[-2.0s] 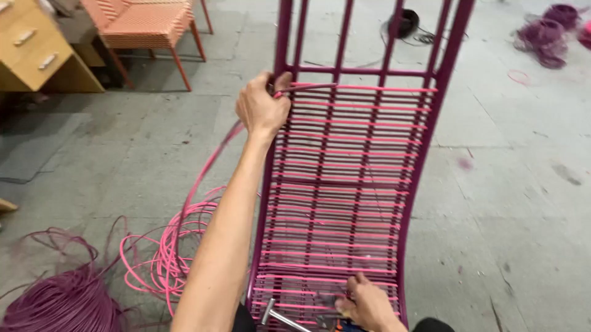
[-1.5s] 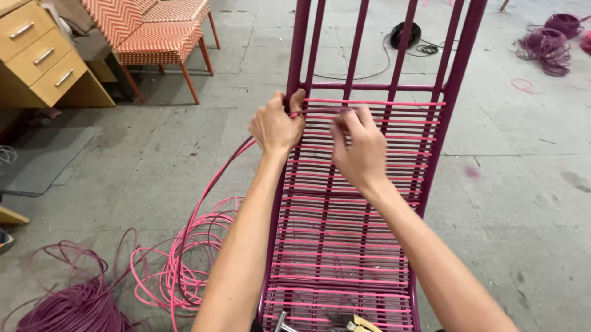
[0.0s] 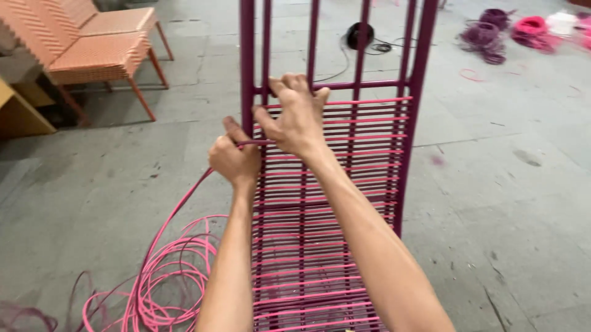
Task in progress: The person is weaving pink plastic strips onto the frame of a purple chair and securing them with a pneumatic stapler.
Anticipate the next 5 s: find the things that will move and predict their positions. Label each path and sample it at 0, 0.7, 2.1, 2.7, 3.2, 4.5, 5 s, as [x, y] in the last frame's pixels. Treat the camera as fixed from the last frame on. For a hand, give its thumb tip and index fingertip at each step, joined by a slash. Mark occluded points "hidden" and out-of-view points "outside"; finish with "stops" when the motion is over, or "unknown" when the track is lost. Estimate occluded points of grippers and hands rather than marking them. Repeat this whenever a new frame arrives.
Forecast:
pink and purple plastic strips: [203, 177] [202, 179] [254, 192] [249, 202] [244, 205] [249, 203] [249, 202]
left hand: [230, 117]/[242, 140] [238, 120]/[247, 146] [324, 178]/[326, 148] [334, 171]/[334, 164] [331, 168]/[329, 170] [343, 172]/[331, 179] [354, 198]/[349, 199]
right hand: [258, 109]/[274, 81] [284, 130]/[283, 91] [345, 159]/[337, 172] [356, 157]/[353, 170] [354, 157]/[343, 156] [362, 174]/[363, 186] [370, 207]/[364, 210]

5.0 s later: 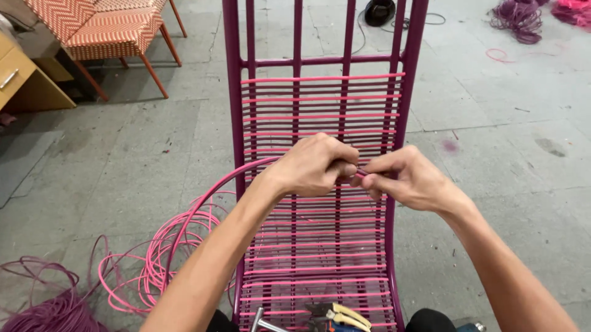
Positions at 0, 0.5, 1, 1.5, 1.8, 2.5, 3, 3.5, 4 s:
pink and purple plastic strips: [248, 167] [272, 136] [281, 115] [286, 102] [289, 100] [294, 102] [289, 106] [284, 105] [290, 102]
left hand: [347, 166]/[342, 167] [362, 88]/[371, 86] [352, 72]/[371, 64] [343, 71]/[363, 61] [365, 69]/[381, 63] [373, 65]/[384, 60] [370, 72]/[375, 64] [364, 71]/[377, 63] [365, 71]/[371, 67]
right hand: [364, 177]/[358, 180] [395, 82]/[390, 83] [403, 61]/[402, 56] [398, 64]/[393, 58] [402, 65]/[397, 59] [407, 72]/[398, 64] [410, 70]/[400, 66] [401, 68]/[390, 66] [402, 72]/[391, 60]

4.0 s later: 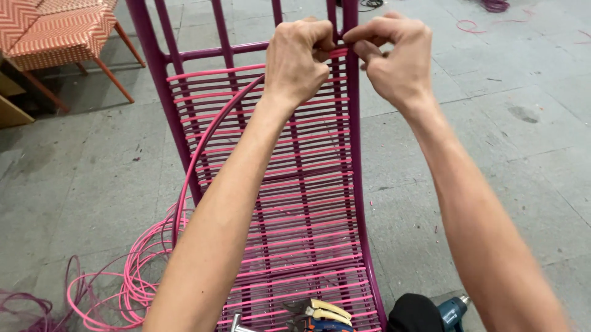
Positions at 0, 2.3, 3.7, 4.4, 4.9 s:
pink and purple plastic strips: [236, 98] [246, 101] [257, 73] [263, 84] [257, 94]
pneumatic stapler: hidden [333, 261] outside [410, 32] [342, 198]
left hand: [318, 52]/[324, 47] [324, 61]/[331, 56] [326, 62]/[338, 45] [331, 59]/[339, 53] [338, 60]/[343, 50]
right hand: [361, 50]/[345, 37] outside/[337, 313] [364, 169]/[371, 153] [367, 195]/[376, 186] unknown

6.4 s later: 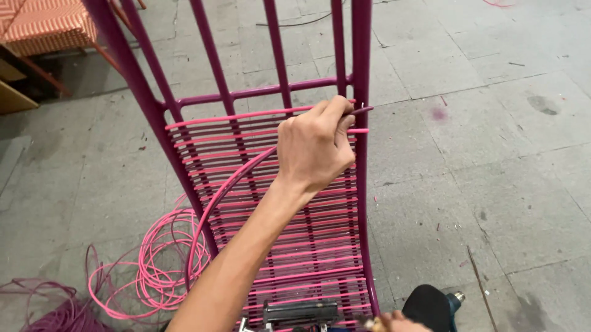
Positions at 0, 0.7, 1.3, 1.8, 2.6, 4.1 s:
pink and purple plastic strips: [248, 166] [282, 171] [286, 183] [286, 194] [306, 207] [224, 192]
yellow-handled cutters: [372, 324] [417, 183] [419, 203] [418, 216] [439, 222] [277, 297]
left hand: [349, 114]/[347, 110] [394, 138]/[391, 134] [397, 166]/[392, 166] [393, 181]/[402, 177] [404, 188]/[411, 187] [317, 126]/[324, 119]
right hand: outside/[364, 313] [397, 188]/[392, 175] [400, 207]/[392, 207] [394, 222]/[398, 195] [412, 227]/[416, 203] [280, 315]/[278, 288]

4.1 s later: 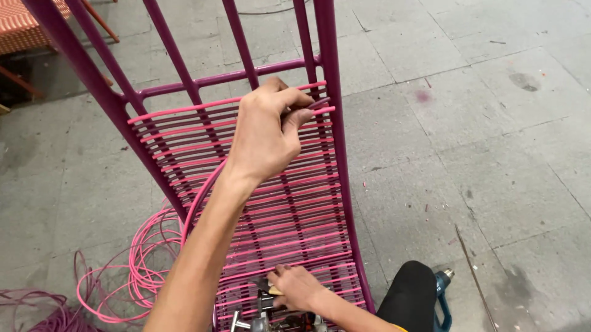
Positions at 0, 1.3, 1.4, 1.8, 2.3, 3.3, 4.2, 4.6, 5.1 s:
pink and purple plastic strips: [211, 180] [210, 133] [212, 130] [216, 129] [213, 134] [178, 170] [209, 140] stops
yellow-handled cutters: [273, 289] [294, 282] stops
left hand: [303, 110]/[310, 103] [304, 85]/[302, 76] [293, 88]/[299, 81] [286, 87]/[297, 80] [301, 93]/[305, 87] [282, 144]/[298, 127] [288, 92]/[309, 78] [281, 98]/[306, 85] [285, 94]/[306, 86]
right hand: [277, 306]/[274, 280] [339, 92]/[328, 79] [337, 91]/[330, 77] [338, 84]/[331, 73] [335, 95]/[325, 81] [353, 127]/[339, 127] [343, 83]/[330, 78] [339, 96]/[334, 86] [349, 92]/[348, 93]

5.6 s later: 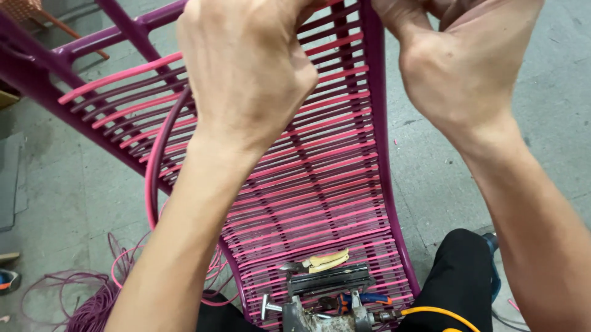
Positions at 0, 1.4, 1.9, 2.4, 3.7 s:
pink and purple plastic strips: [166, 127] [152, 99] [149, 88] [153, 88] [156, 137]
pneumatic stapler: [328, 300] hidden hidden [448, 181] hidden
left hand: [279, 24]/outside [282, 4]/outside [290, 19]/outside [298, 12]/outside outside

